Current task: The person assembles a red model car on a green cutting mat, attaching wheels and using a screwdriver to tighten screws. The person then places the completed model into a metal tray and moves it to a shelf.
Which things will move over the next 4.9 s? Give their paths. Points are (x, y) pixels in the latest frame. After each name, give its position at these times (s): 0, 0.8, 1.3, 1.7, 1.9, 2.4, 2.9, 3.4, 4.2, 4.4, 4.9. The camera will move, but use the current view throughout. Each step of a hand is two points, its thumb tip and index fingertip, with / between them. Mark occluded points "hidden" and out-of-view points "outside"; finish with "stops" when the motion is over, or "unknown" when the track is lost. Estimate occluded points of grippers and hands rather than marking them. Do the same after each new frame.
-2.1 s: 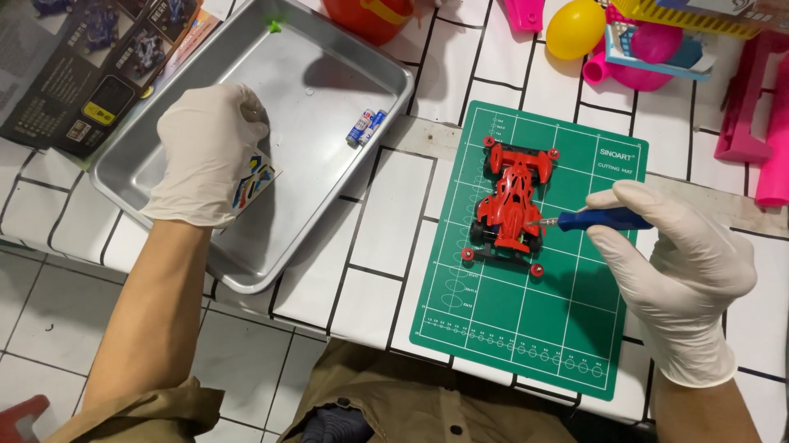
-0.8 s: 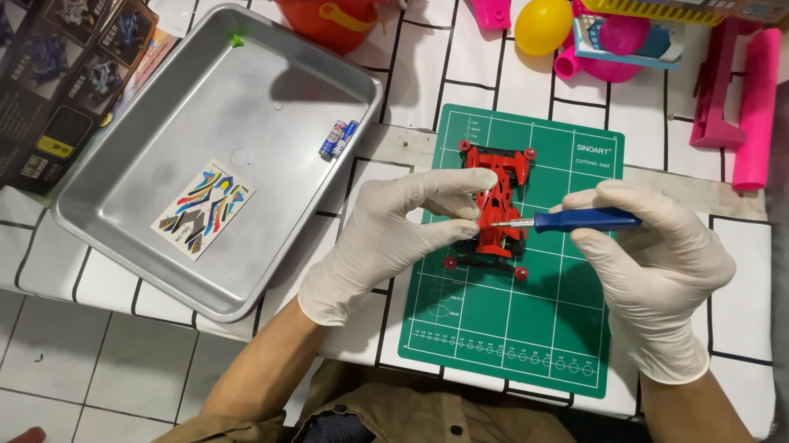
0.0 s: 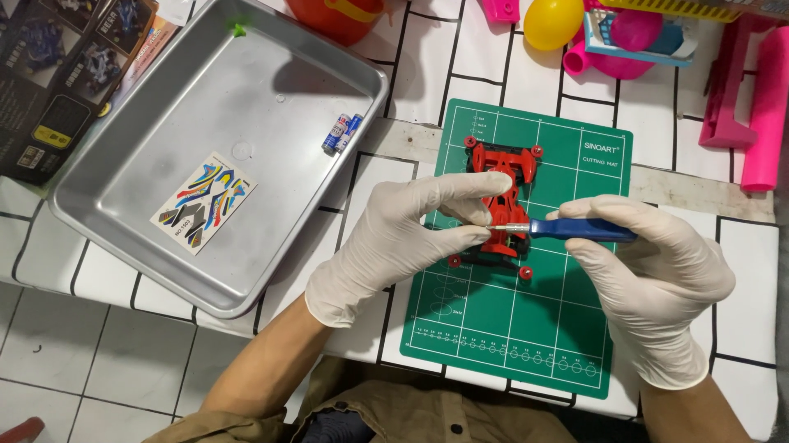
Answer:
blue-handled screwdriver: (565, 229) (555, 240) (556, 234) (583, 182) (557, 110) (511, 107) (499, 114) stops
left hand: (490, 243)/(503, 183) (488, 234)/(503, 186) (493, 237)/(507, 184) (439, 147)/(439, 107) (437, 96)/(437, 94) (440, 95)/(450, 100) (446, 99)/(458, 105) (447, 101)/(466, 107) (468, 149)/(480, 135) (479, 154)/(479, 141) (475, 154)/(481, 138)
right hand: (564, 234)/(592, 207) (553, 247)/(572, 232) (560, 240)/(584, 224) (585, 182)/(610, 150) (559, 111)/(567, 56) (517, 107)/(505, 69) (507, 110)/(491, 78) (509, 114)/(488, 84) (505, 114)/(482, 85) (502, 116)/(482, 89) (505, 117)/(488, 88)

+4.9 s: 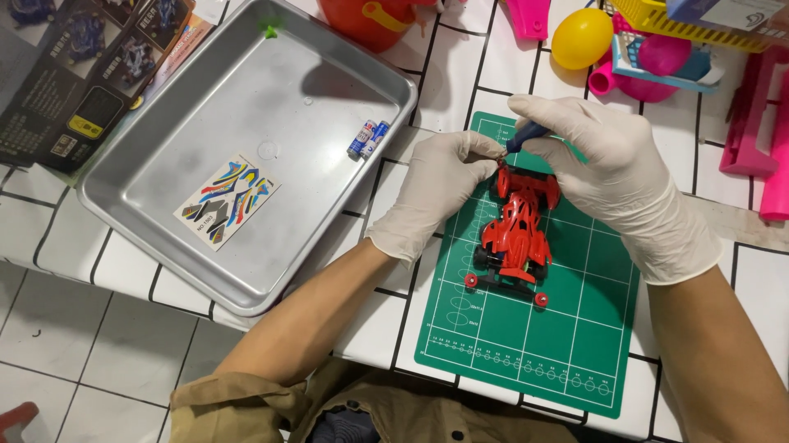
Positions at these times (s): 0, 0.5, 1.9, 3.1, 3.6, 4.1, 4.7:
blue-handled screwdriver: (524, 135) (525, 137) (519, 143) (514, 149) (517, 148) (517, 149) (529, 145)
right hand: (532, 133)/(518, 104) (531, 135)/(518, 107) (519, 136)/(515, 113) (519, 150)/(503, 119) (521, 147)/(509, 117) (518, 154)/(507, 118) (533, 147)/(527, 107)

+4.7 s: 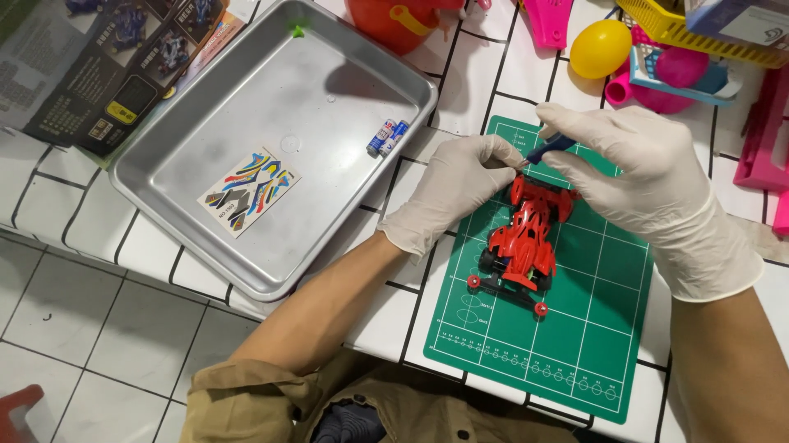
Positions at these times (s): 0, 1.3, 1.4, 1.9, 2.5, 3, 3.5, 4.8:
red model car: (525, 240) (526, 237) (526, 237) (527, 238) (533, 239) (538, 234) (434, 125) (298, 112)
blue-handled screwdriver: (546, 148) (688, 189) (689, 193) (703, 196) (692, 210) (675, 221) (671, 219) (699, 245)
left hand: (512, 172)/(521, 166) (498, 168)/(517, 152) (500, 167)/(511, 151) (547, 236)/(514, 146) (553, 243)/(516, 134) (548, 233)/(518, 138) (431, 131)/(403, 16) (287, 105)/(270, 12)
right hand: (550, 151)/(547, 110) (705, 194)/(719, 167) (697, 202)/(726, 177) (697, 208)/(722, 218) (695, 221)/(714, 239) (679, 235)/(694, 241) (671, 238)/(685, 231) unknown

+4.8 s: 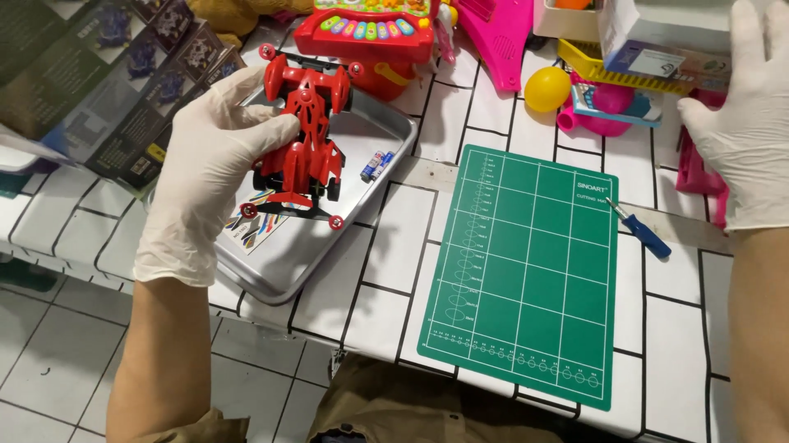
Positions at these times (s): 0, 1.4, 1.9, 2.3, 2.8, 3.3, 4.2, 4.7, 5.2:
red model car: (306, 133) (405, 141) (522, 194) (537, 207) (540, 219) stops
colorful sticker sheet: (255, 223) (255, 223) (255, 223) (255, 223) (255, 223) (255, 223) (274, 202) (290, 185) (539, 284)
left hand: (298, 126)/(285, 64) (403, 137)/(375, 66) (521, 182)/(481, 117) (542, 195)/(501, 122) (546, 203)/(525, 129) (460, 139)/(463, 141) (272, 235)/(253, 199) (266, 170)/(277, 165) (519, 268)/(547, 254)

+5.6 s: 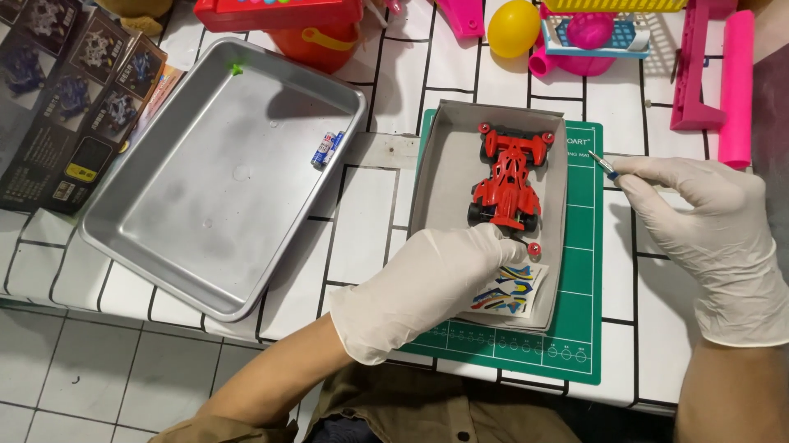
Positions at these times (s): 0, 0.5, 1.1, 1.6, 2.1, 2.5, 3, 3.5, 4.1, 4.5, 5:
red model car: (509, 185) (509, 185) (509, 185) (525, 176) (529, 177) (530, 200) (528, 189) (527, 174) (369, 307) (348, 200) (115, 292)
blue-handled screwdriver: (614, 176) (617, 174) (630, 185) stops
colorful sticker sheet: (505, 289) (487, 282) (487, 282) (495, 269) (492, 255) (495, 265) (513, 250) (514, 274) outside (184, 435) outside
open gray cardboard box: (489, 215) (489, 215) (497, 219) (505, 208) (511, 207) (518, 212) (507, 206) (504, 208) (312, 386) (285, 282) (37, 376)
left hand: (498, 289)/(514, 257) (467, 199)/(448, 136) (442, 181)/(427, 149) (443, 170)/(444, 134) (437, 162)/(440, 128) (441, 152)/(441, 125) (434, 154)/(436, 141) (408, 153)/(415, 132) (101, 234)/(255, 182) outside/(227, 94) outside/(87, 127)
right hand: (626, 176)/(620, 163) (612, 180)/(611, 156) (558, 201)/(572, 149) (584, 193)/(576, 145) (599, 207)/(602, 169) (601, 250)/(600, 211) (588, 192)/(589, 164) (576, 200)/(576, 164) (462, 442)/(505, 330) (432, 347)/(463, 298) outside/(318, 386)

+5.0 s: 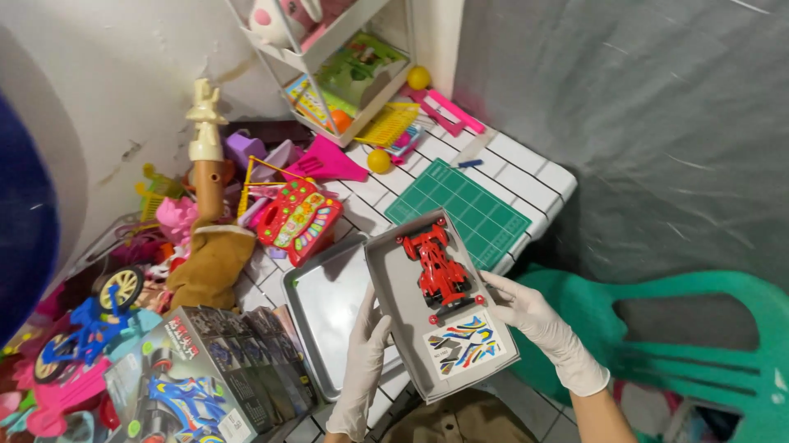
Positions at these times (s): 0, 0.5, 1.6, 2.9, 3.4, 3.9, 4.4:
red model car: (438, 269) (591, 400) outside outside outside outside outside
colorful sticker sheet: (465, 345) outside outside outside outside outside outside
open gray cardboard box: (440, 305) (568, 432) outside outside outside outside outside
left hand: (391, 311)/(378, 277) (515, 398)/(517, 348) outside outside outside outside outside
right hand: (487, 308)/(475, 273) outside outside outside outside outside outside

